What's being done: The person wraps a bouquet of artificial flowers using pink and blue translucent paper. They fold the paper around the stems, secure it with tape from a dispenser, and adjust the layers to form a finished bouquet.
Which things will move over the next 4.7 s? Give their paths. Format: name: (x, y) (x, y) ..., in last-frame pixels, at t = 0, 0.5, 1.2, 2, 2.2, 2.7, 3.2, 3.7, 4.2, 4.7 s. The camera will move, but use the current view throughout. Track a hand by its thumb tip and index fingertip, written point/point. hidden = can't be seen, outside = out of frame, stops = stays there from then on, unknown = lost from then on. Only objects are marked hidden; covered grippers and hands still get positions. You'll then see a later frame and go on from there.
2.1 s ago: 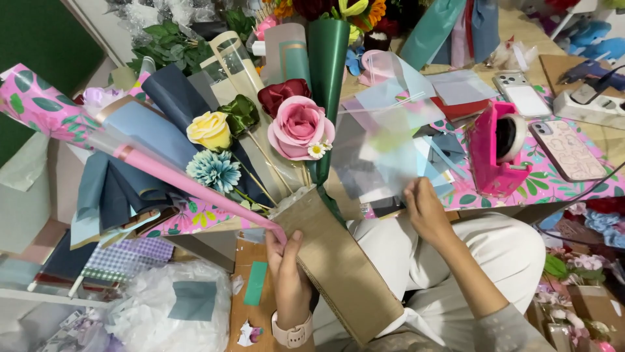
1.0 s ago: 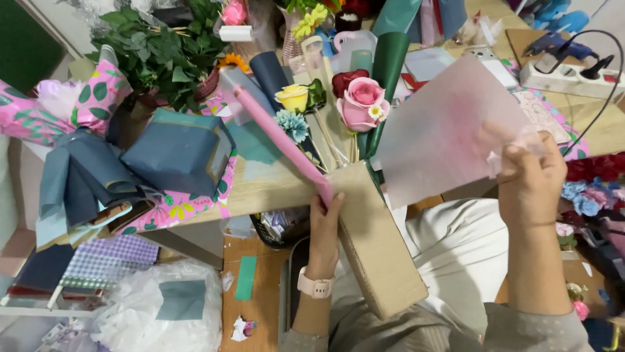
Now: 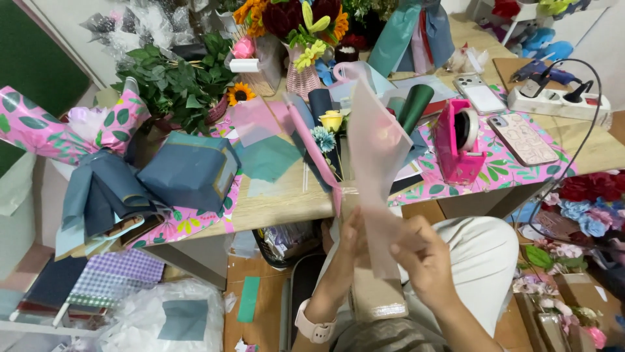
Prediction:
artificial flower bouquet with cardboard base: (350, 171) (350, 171) (350, 171) (350, 171) (350, 171) (350, 171) (350, 171) (355, 176) (365, 185) (349, 186)
translucent pale pink paper sheet: (377, 166) (348, 200) (365, 226) (366, 246) (364, 245) (366, 236) (368, 218) (292, 212) (301, 200) (294, 180)
left hand: (349, 226)/(365, 207) (345, 233)/(367, 215) (365, 236)/(373, 224) (347, 225)/(360, 219) (344, 225)/(359, 218) (356, 228)/(354, 214) (380, 266)/(389, 255) (303, 239)/(299, 226) (317, 224)/(313, 215) (318, 215)/(323, 218)
right hand: (392, 245)/(404, 247) (387, 274)/(393, 278) (405, 277)/(397, 273) (404, 279)/(393, 276) (402, 276)/(399, 286) (408, 266)/(405, 282) (405, 256)/(409, 275) (373, 236)/(388, 213) (396, 255)/(404, 218) (377, 244)/(390, 211)

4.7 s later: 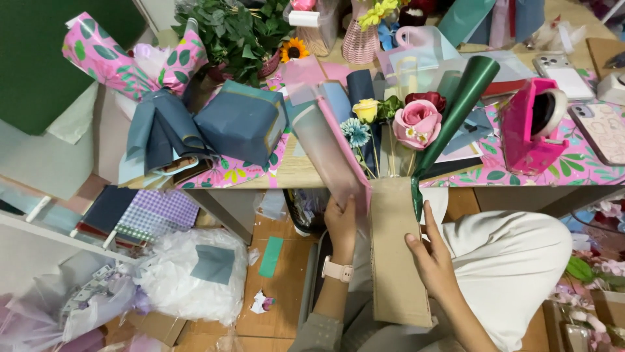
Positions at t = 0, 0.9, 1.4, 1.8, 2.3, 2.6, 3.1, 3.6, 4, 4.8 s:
artificial flower bouquet with cardboard base: (394, 171) (393, 173) (398, 174) (399, 173) (397, 174) (395, 176) (395, 175) (395, 175) (396, 175) (387, 154)
translucent pale pink paper sheet: (330, 156) (340, 145) (347, 147) (347, 149) (348, 150) (350, 149) (350, 149) (351, 148) (345, 149) (353, 114)
left hand: (350, 196)/(355, 200) (368, 207)/(368, 207) (370, 208)/(371, 206) (371, 204)/(369, 192) (370, 205)/(369, 201) (368, 204)/(370, 209) (373, 206)/(374, 206) (374, 203)/(373, 207) (378, 201)/(374, 209) (369, 178)/(364, 185)
right hand: (411, 235)/(429, 203) (400, 236)/(419, 204) (400, 238)/(418, 207) (401, 238)/(420, 207) (403, 241)/(420, 209) (403, 241)/(420, 211) (403, 242)/(419, 211) (403, 241)/(419, 212) (403, 241)/(417, 212) (379, 215)/(396, 184)

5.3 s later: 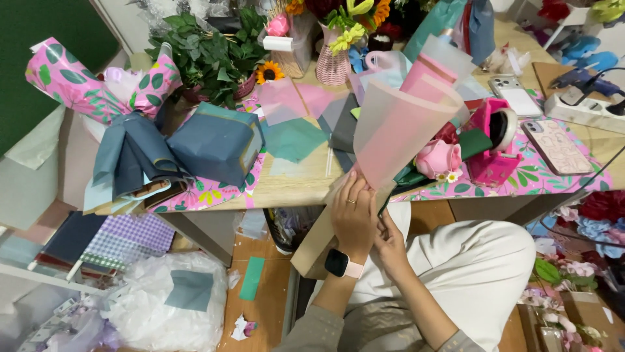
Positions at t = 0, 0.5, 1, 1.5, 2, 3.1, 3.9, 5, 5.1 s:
artificial flower bouquet with cardboard base: (386, 171) (373, 170) (370, 172) (375, 184) (372, 189) (373, 194) (381, 186) (390, 180) (390, 180)
translucent pale pink paper sheet: (395, 135) (335, 126) (330, 127) (334, 147) (339, 149) (354, 152) (336, 165) (385, 220) (387, 216)
left hand: (374, 190)/(370, 196) (350, 183)/(347, 190) (348, 184)/(345, 186) (347, 205)/(348, 206) (348, 207)/(350, 205) (352, 209)/(354, 204) (369, 220)/(368, 210) (370, 251)/(374, 249) (373, 252)/(375, 248)
right hand: (370, 230)/(384, 203) (400, 223)/(396, 214) (365, 212)/(383, 195) (368, 238)/(384, 213) (391, 145)/(382, 136) (387, 225)/(387, 225) (388, 226)/(412, 192) (397, 256)/(388, 249) (393, 262)/(388, 250)

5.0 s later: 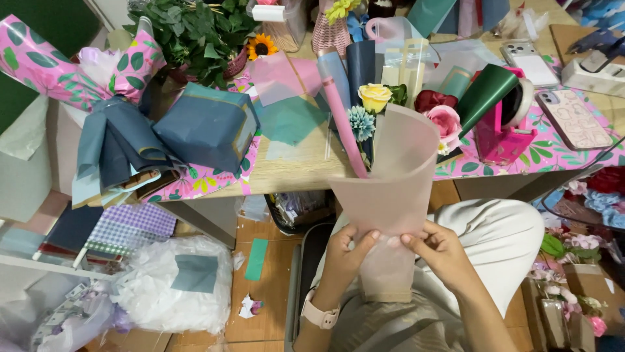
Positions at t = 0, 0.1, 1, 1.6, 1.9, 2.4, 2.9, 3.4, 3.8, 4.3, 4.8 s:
artificial flower bouquet with cardboard base: (391, 127) (391, 127) (391, 127) (391, 127) (391, 127) (391, 127) (391, 127) (391, 127) (391, 127) (399, 159) (400, 162)
translucent pale pink paper sheet: (391, 200) (393, 195) (401, 196) (384, 191) (364, 183) (349, 147) (349, 141) (345, 140) (341, 142) (342, 139) (345, 134)
left hand: (376, 233)/(379, 231) (379, 234)/(381, 229) (385, 238)/(390, 238) (396, 240)/(399, 238) (382, 230)/(384, 226) (365, 194)/(364, 197) (365, 187)/(365, 190) (370, 189)/(365, 197) (375, 185)/(369, 188) (372, 186)/(366, 185) (385, 203)/(375, 183)
right hand: (404, 237)/(394, 230) (399, 243)/(394, 230) (407, 243)/(403, 234) (403, 237)/(405, 233) (390, 227)/(390, 223) (384, 189)/(385, 188) (380, 187)/(380, 187) (379, 185)/(383, 186) (380, 189)/(380, 186) (378, 186)/(380, 189) (380, 183)/(383, 185)

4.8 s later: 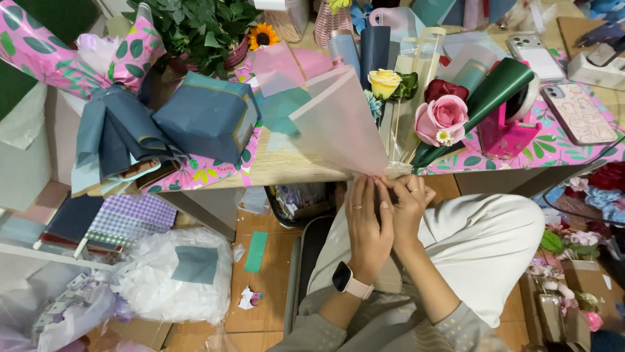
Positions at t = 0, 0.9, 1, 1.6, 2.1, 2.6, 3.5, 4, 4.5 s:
artificial flower bouquet with cardboard base: (399, 159) (396, 159) (396, 159) (395, 158) (393, 158) (391, 159) (388, 154) (381, 144) (396, 151)
translucent pale pink paper sheet: (344, 129) (347, 121) (347, 121) (348, 120) (347, 123) (343, 125) (339, 129) (335, 121) (334, 118)
right hand: (379, 180)/(382, 182) (381, 185)/(379, 179) (381, 184)/(380, 179) (382, 186)/(381, 179) (382, 192)/(381, 172) (384, 198)/(379, 174) (352, 109)/(349, 62) (336, 63)/(339, 51) (559, 88)/(553, 91)

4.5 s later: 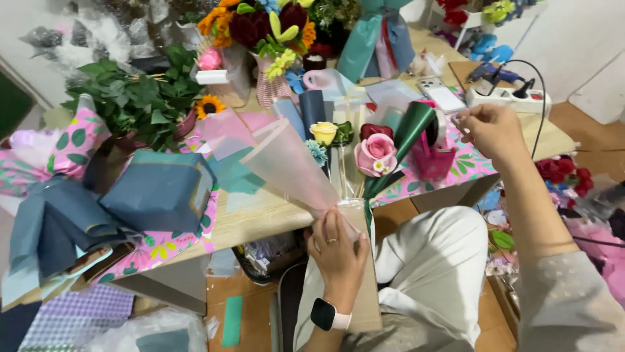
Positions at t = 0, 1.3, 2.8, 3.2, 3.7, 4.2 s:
translucent pale pink paper sheet: (291, 171) (292, 175) (293, 173) (296, 172) (301, 172) (307, 170)
strip of clear tape: hidden (437, 153) (444, 175) (448, 170) (453, 155) (336, 217)
right hand: (463, 119)/(460, 122) (454, 159)/(456, 161) (446, 179)/(448, 181) (447, 169)/(453, 176) (470, 172)/(470, 174) (343, 220)/(343, 216)

